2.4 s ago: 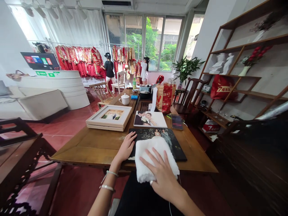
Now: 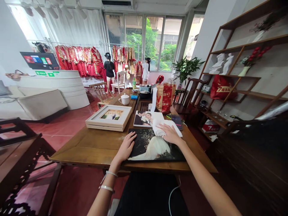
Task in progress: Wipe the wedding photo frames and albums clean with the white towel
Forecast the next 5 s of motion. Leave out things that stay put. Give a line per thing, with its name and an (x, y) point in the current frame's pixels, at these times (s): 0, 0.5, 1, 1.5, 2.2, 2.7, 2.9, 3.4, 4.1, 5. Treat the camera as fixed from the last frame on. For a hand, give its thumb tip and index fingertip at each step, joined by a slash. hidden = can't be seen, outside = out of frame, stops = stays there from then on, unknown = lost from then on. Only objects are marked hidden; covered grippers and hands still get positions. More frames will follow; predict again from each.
white folded towel: (166, 128) (174, 156) (159, 133) (159, 137) (154, 149) (139, 129) (148, 129) (152, 148) (157, 133) (158, 133)
left hand: (133, 141)/(138, 135) (133, 142)/(139, 136) (133, 142)/(138, 136) (134, 142)/(139, 136) (135, 140)/(138, 137) (141, 147)/(140, 137) (141, 149)/(140, 137) (136, 143)/(139, 137) stops
right hand: (164, 136)/(156, 127) (178, 177)/(159, 155) (154, 143)/(148, 131) (155, 148)/(147, 136) (151, 161)/(142, 149) (133, 132)/(134, 128) (141, 132)/(142, 128) (149, 165)/(139, 148) (153, 143)/(146, 132) (152, 144)/(147, 132)

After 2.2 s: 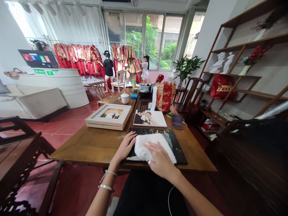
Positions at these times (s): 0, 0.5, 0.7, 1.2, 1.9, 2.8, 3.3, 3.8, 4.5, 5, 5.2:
white folded towel: (153, 148) (139, 128) (148, 128) (152, 147) (157, 132) (157, 132) (171, 143) (157, 144) (167, 128) (177, 156) (176, 152)
left hand: (135, 139)/(138, 136) (140, 146)/(140, 136) (141, 147)/(140, 135) (136, 142)/(139, 136) stops
right hand: (150, 160)/(142, 148) (132, 131)/(133, 126) (141, 131)/(141, 127) (149, 164)/(139, 147) (153, 142)/(146, 131) (152, 143)/(146, 131) (171, 156)/(158, 142) (155, 161)/(143, 144) (163, 136)/(156, 127) (179, 175)/(162, 153) (177, 169)/(161, 150)

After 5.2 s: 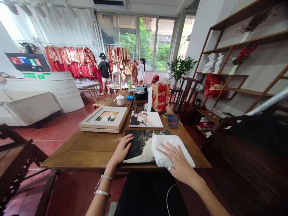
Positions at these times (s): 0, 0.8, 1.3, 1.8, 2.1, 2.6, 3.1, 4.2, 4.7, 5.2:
white folded towel: (171, 151) (162, 157) (157, 134) (159, 146) (153, 132) (153, 151) (147, 144) (153, 133) (154, 130) (146, 149)
right hand: (173, 168)/(157, 150) (163, 179)/(146, 157) (152, 144)/(147, 133) (156, 161)/(145, 145) (147, 141)/(142, 131) (148, 169)/(138, 151) (140, 158)/(135, 142) (145, 137)/(145, 132) (148, 133)/(147, 128) (143, 166)/(132, 150)

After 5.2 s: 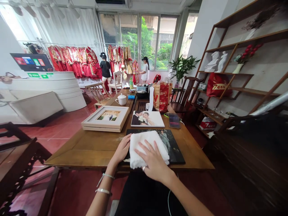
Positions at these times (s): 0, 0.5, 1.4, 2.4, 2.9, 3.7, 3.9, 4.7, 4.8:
white folded towel: (148, 149) (167, 134) (167, 135) (170, 139) (144, 167) (139, 129) (156, 133) (164, 153) (170, 150)
right hand: (145, 166)/(134, 150) (165, 145)/(157, 133) (168, 147)/(157, 135) (167, 149)/(159, 136) (140, 191)/(129, 168) (133, 135)/(132, 129) (153, 139)/(149, 131) (168, 171)/(152, 155) (173, 167)/(158, 151)

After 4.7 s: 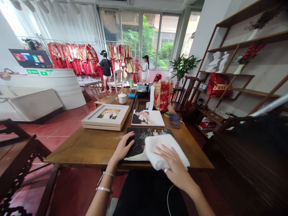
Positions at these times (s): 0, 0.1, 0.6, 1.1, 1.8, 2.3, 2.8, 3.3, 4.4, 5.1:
white folded towel: (166, 152) (172, 150) (186, 145) (186, 145) (186, 145) (187, 144) (190, 143) (180, 146) (188, 142) (173, 144)
dark wedding photo panel with white back: (153, 145) (152, 144) (140, 149) (130, 149) (153, 135) (138, 146) (146, 149) (149, 144) (152, 144) (152, 144)
left hand: (133, 141)/(135, 135) (134, 141)/(133, 132) (125, 143)/(113, 132) (106, 132)/(102, 125) (126, 145)/(126, 143) (112, 149)/(114, 147) (124, 142)/(125, 142) (135, 141)/(126, 135) (137, 143)/(132, 135) (139, 142)/(138, 134)
right hand: (169, 171)/(153, 154) (173, 166)/(159, 150) (159, 166)/(157, 145) (147, 168)/(134, 148) (160, 145)/(161, 135) (179, 151)/(173, 137) (204, 137)/(191, 135) (189, 140)/(182, 137) (199, 137)/(193, 134) (173, 159)/(158, 142)

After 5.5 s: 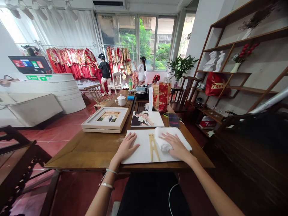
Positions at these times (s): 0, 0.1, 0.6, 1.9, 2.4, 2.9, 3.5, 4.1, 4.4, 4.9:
white folded towel: (172, 140) (169, 132) (178, 159) (154, 139) (159, 138) (153, 159) (151, 158) (141, 132) (161, 133) (155, 156)
left hand: (138, 145)/(138, 136) (138, 145)/(138, 136) (139, 144)/(138, 136) (132, 140)/(136, 135) (131, 140)/(136, 135) (131, 140)/(135, 135) (133, 140)/(136, 135) (137, 146)/(138, 138) (137, 146)/(137, 136) (134, 142)/(137, 137)
right hand: (173, 151)/(159, 138) (168, 141)/(158, 131) (181, 176)/(161, 155) (150, 151)/(141, 139) (157, 150)/(146, 138) (149, 175)/(138, 159) (149, 175)/(137, 161) (138, 138)/(132, 131) (157, 139)/(152, 131) (157, 171)/(141, 157)

